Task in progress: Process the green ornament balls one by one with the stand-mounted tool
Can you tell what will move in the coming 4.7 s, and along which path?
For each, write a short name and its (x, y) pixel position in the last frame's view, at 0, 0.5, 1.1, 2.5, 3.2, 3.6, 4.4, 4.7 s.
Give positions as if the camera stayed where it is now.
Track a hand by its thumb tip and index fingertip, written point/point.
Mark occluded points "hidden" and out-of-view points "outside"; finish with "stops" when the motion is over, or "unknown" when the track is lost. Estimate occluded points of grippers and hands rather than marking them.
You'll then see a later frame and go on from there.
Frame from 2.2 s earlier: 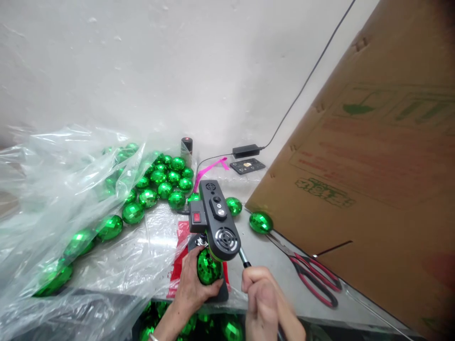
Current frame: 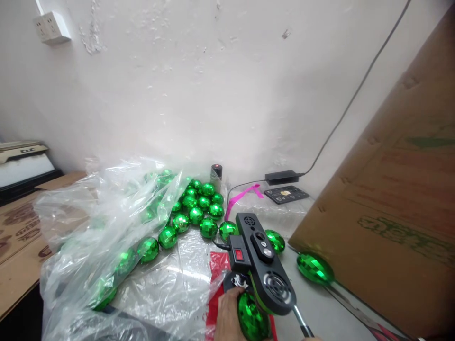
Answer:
green faceted ornament ball: (252, 315) (252, 317) outside hidden hidden hidden hidden hidden
green faceted ornament ball: (168, 238) (168, 238) (168, 238) (186, 258) (241, 312) (245, 318) (249, 324) (249, 324)
left hand: outside/(243, 291) outside/(242, 290) outside (185, 249)/(187, 250) (247, 333)/(223, 289) outside/(229, 294) outside/(237, 296) outside/(238, 297)

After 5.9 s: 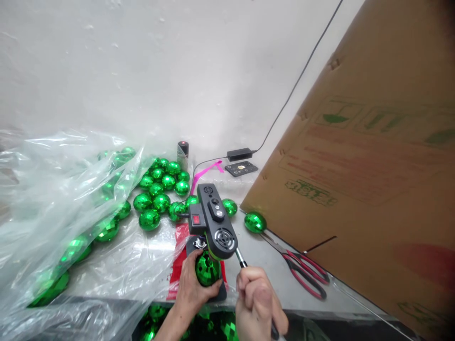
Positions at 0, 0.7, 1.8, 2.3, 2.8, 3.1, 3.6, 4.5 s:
green faceted ornament ball: (149, 220) (149, 220) (149, 220) (157, 224) (191, 262) (203, 267) (207, 267) (208, 269)
left hand: (213, 278)/(200, 252) (213, 278)/(201, 252) (178, 292)/(180, 277) (159, 217)/(150, 215) (196, 265)/(184, 245) (207, 278)/(195, 248) (213, 279)/(202, 249) (213, 279)/(200, 250)
right hand: (263, 281)/(243, 311) (255, 292)/(235, 313) (252, 274)/(245, 305) (257, 276)/(246, 311) (260, 260)/(246, 297) (259, 265)/(242, 294) (258, 265)/(246, 297) (262, 281)/(245, 309)

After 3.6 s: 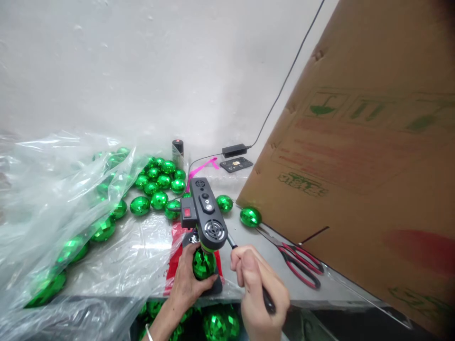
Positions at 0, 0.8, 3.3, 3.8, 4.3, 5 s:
green faceted ornament ball: (173, 210) (173, 210) (173, 210) (173, 210) (170, 213) (183, 256)
right hand: (246, 254)/(235, 285) (250, 270)/(236, 298) unknown

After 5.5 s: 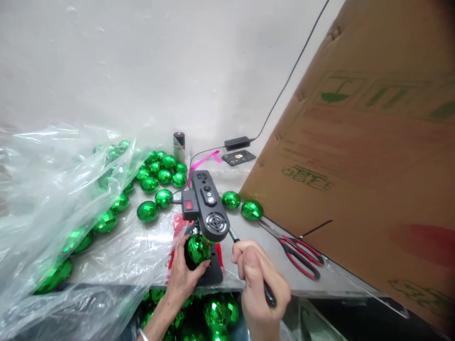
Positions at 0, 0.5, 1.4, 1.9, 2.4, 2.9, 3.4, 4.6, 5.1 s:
green faceted ornament ball: (198, 250) (205, 256) stops
left hand: (203, 257)/(189, 236) (214, 265)/(199, 238) stops
right hand: (246, 248)/(234, 276) (247, 253)/(236, 280) (249, 262)/(236, 293) (249, 264)/(235, 290) (246, 265)/(235, 288) (246, 265)/(234, 288) (249, 266)/(234, 288) (256, 252)/(238, 283) (252, 262)/(237, 292)

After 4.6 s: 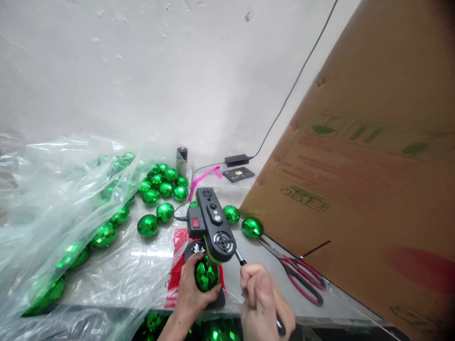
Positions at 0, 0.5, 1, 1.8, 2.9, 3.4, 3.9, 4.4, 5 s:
green faceted ornament ball: (207, 274) (207, 274) (207, 274) (208, 274) outside hidden hidden hidden hidden
green faceted ornament ball: (148, 225) (148, 225) (148, 225) (148, 225) (148, 225) (148, 225) (148, 225) (148, 225) (157, 240)
large clear plastic bag: (68, 232) (68, 232) (68, 232) (68, 232) (68, 232) (48, 248) (48, 243) (77, 227) (77, 227)
left hand: (213, 284)/(202, 257) (212, 283)/(202, 257) (212, 283)/(202, 257) (213, 284)/(201, 256) outside outside (117, 336)/outside (139, 240)/(132, 231) (153, 228)/(160, 232)
right hand: (264, 273)/(245, 306) (260, 284)/(245, 316) (255, 286)/(240, 313) (251, 297)/(232, 315) (253, 273)/(248, 308) (251, 276)/(246, 308) (251, 276)/(246, 307) unknown

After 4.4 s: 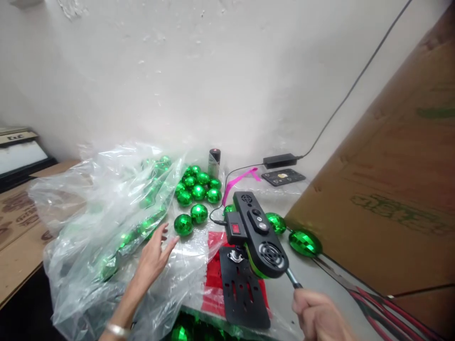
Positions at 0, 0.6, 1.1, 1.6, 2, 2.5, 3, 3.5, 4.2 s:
green faceted ornament ball: (183, 225) (191, 241) (230, 279) (242, 285) (244, 287) stops
left hand: (176, 239)/(169, 229) (188, 228)/(194, 233) (237, 287)/(218, 257) (250, 301)/(232, 263) (250, 303)/(232, 264) stops

